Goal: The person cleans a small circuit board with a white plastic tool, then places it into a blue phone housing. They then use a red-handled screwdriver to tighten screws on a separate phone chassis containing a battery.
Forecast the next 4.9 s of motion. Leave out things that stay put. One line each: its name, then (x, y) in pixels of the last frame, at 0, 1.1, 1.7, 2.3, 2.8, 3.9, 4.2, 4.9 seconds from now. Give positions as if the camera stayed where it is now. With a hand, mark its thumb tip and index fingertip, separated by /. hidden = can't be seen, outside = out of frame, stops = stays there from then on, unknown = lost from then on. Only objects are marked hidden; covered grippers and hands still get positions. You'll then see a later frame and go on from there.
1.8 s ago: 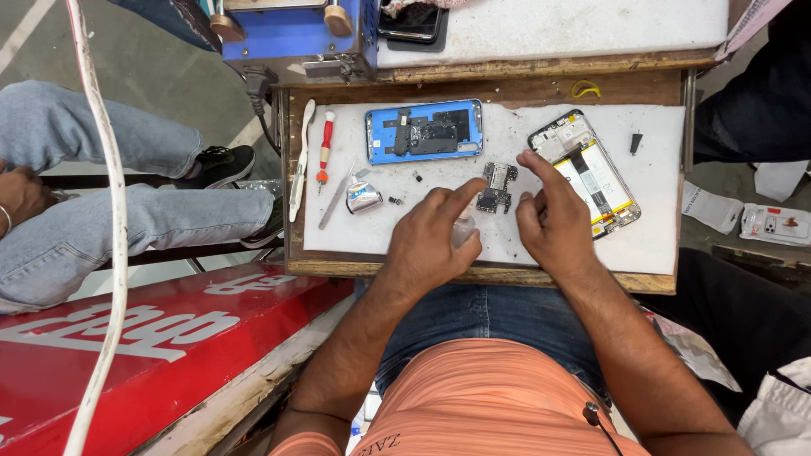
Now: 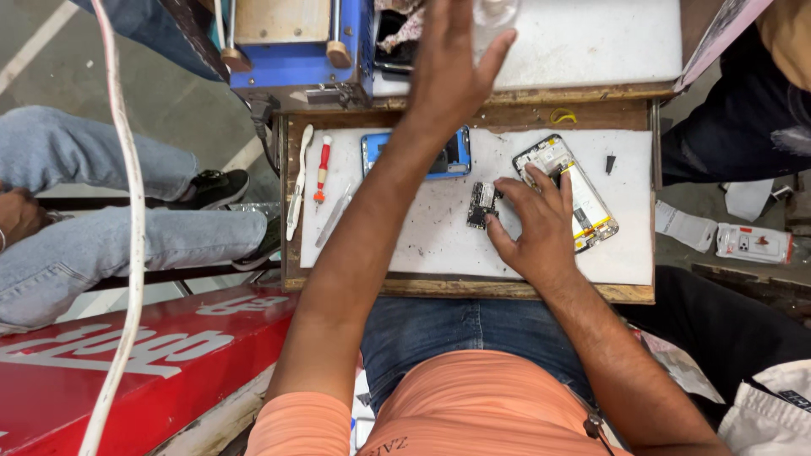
white toothbrush: (299, 182) (321, 170) (460, 215) (467, 216) (464, 211) (465, 215) (461, 226) (468, 204)
left hand: (505, 33)/outside (327, 202)/(322, 189) (441, 255)/(455, 221) (450, 255)/(464, 221) (447, 250)/(460, 218) (449, 253)/(462, 219) (445, 267)/(457, 234) (454, 248)/(463, 214)
right hand: (492, 218)/(498, 186) (477, 233)/(492, 180) stops

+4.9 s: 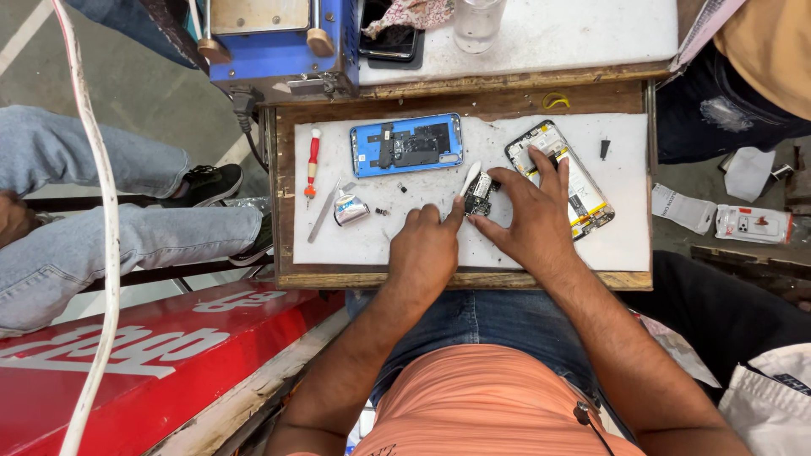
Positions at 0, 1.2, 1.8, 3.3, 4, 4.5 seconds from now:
white toothbrush: (461, 194) (462, 208) (469, 198) (449, 213) (452, 213) (467, 209)
left hand: (449, 239)/(458, 205) (450, 252)/(459, 217) (454, 239)/(465, 206) (442, 254)/(442, 219) (442, 253)/(443, 219) (463, 256)/(466, 221)
right hand: (475, 221)/(492, 172) (476, 222)/(491, 176) (477, 222)/(493, 176) (483, 217)/(486, 185) (483, 217)/(490, 186) (488, 207)/(498, 183)

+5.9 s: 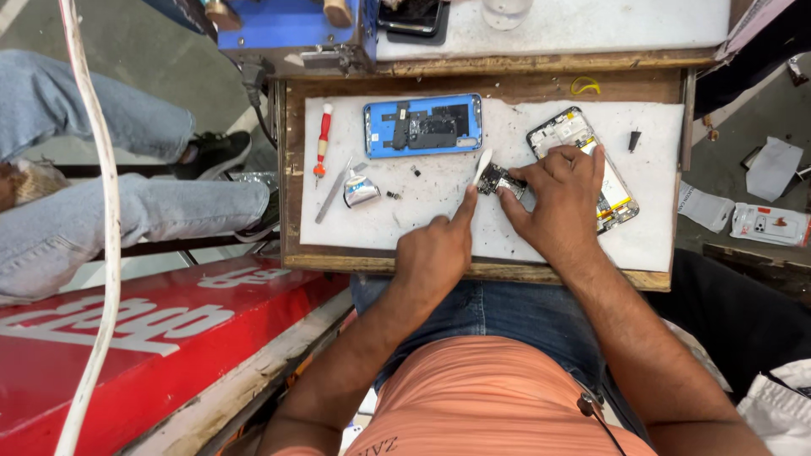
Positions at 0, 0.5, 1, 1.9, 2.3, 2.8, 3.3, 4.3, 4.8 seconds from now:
small black circuit board: (502, 181) (502, 184) (499, 183) (497, 184) (499, 181) (490, 197) (540, 126) (538, 160) (557, 150)
white toothbrush: (475, 182) (481, 188) (482, 211) (471, 210) (478, 190) (447, 203) (451, 193) (517, 165) (519, 195)
left hand: (466, 234)/(469, 193) (473, 242)/(475, 198) (478, 258)/(479, 216) (467, 253)/(469, 211) (475, 238)/(476, 198) (440, 247)/(436, 202) (447, 242)/(439, 198) (499, 229)/(511, 184) (500, 237)/(514, 193)
right hand: (502, 195)/(516, 175) (502, 197)/(514, 176) (502, 197)/(515, 176) (502, 198)/(512, 175) (499, 197)/(508, 167) (492, 206)/(498, 189) (601, 93)/(552, 75) (578, 98)/(525, 86) (608, 90)/(556, 68)

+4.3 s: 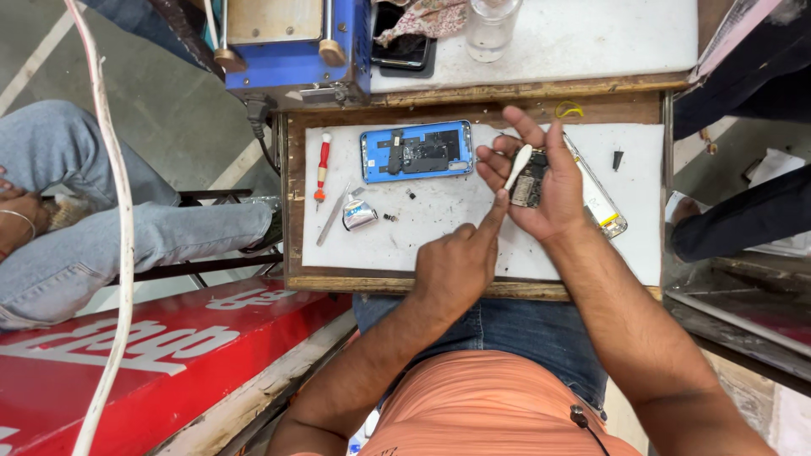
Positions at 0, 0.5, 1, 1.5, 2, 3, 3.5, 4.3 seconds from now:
small black circuit board: (528, 180) (547, 170) (534, 174) (545, 170) (529, 180) (533, 175) stops
white toothbrush: (508, 185) (512, 214) (495, 215) (524, 222) (522, 191) (510, 185) (535, 204) (520, 193)
left hand: (494, 247)/(503, 203) (496, 255)/(507, 212) (483, 268)/(492, 227) (510, 262)/(523, 217) (508, 257)/(517, 213) (503, 246)/(510, 200) (508, 243)/(517, 205) (505, 240)/(513, 206)
right hand: (564, 121)/(513, 111) (592, 113)/(541, 94) (582, 117)/(526, 105) (592, 120)/(533, 117) (581, 121)/(518, 132) (589, 118)/(525, 116) (600, 124)/(535, 115) (610, 128)/(530, 109)

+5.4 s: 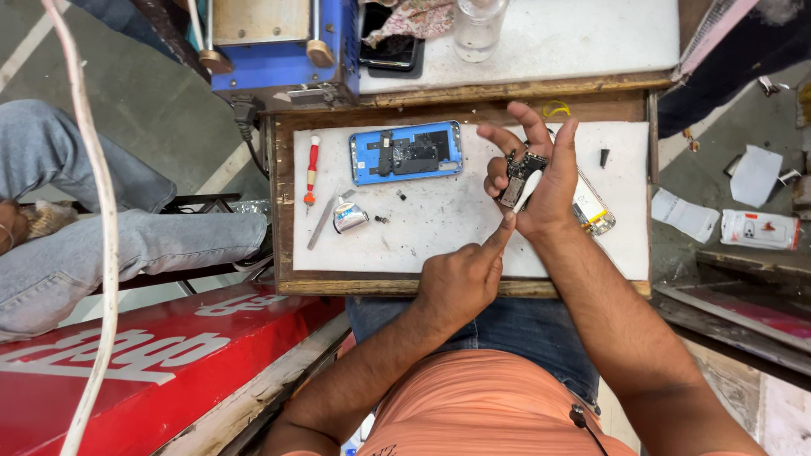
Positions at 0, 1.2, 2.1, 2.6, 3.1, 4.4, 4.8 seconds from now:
white toothbrush: (518, 206) (511, 191) (517, 194) (470, 212) (456, 154) (476, 187) (500, 210)
left hand: (501, 259)/(512, 217) (500, 245)/(508, 202) (504, 247)/(513, 203) (466, 237)/(466, 211) (488, 182)/(473, 165) (475, 228)/(476, 195) (484, 217)/(471, 215)
right hand: (582, 121)/(514, 111) (567, 117)/(512, 123) (578, 115)/(521, 123) (558, 117)/(545, 98) (523, 140)/(521, 96) (582, 119)/(533, 136) (586, 121)/(537, 138)

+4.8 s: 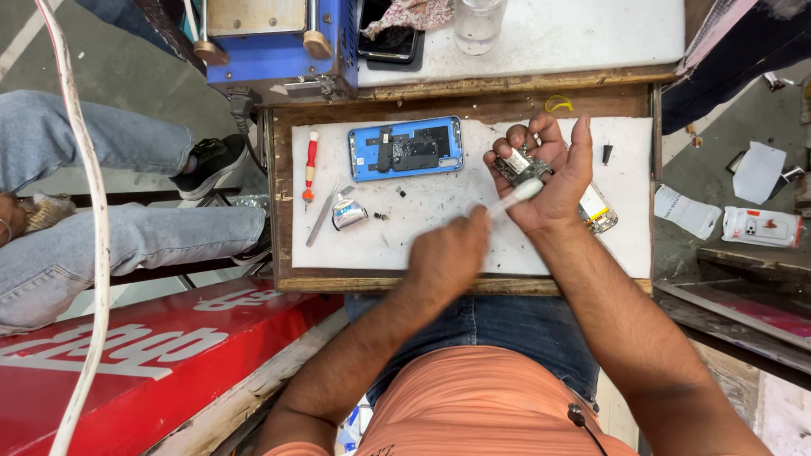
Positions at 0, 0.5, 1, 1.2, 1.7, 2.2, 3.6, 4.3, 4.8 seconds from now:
white toothbrush: (501, 205) (496, 189) (495, 198) (491, 199) (495, 171) (503, 184) (512, 178) (508, 173) (508, 173)
left hand: (484, 213)/(471, 211) (484, 210)/(472, 206) (480, 213)/(469, 209) (477, 212)/(466, 210) (475, 223)/(497, 179) (478, 223)/(501, 181) (488, 221)/(514, 176) stops
right hand: (589, 116)/(539, 133) (584, 120)/(535, 137) (584, 117)/(536, 135) (580, 116)/(533, 135) (577, 119)/(528, 129) (579, 115)/(531, 135) (573, 116)/(522, 136) stops

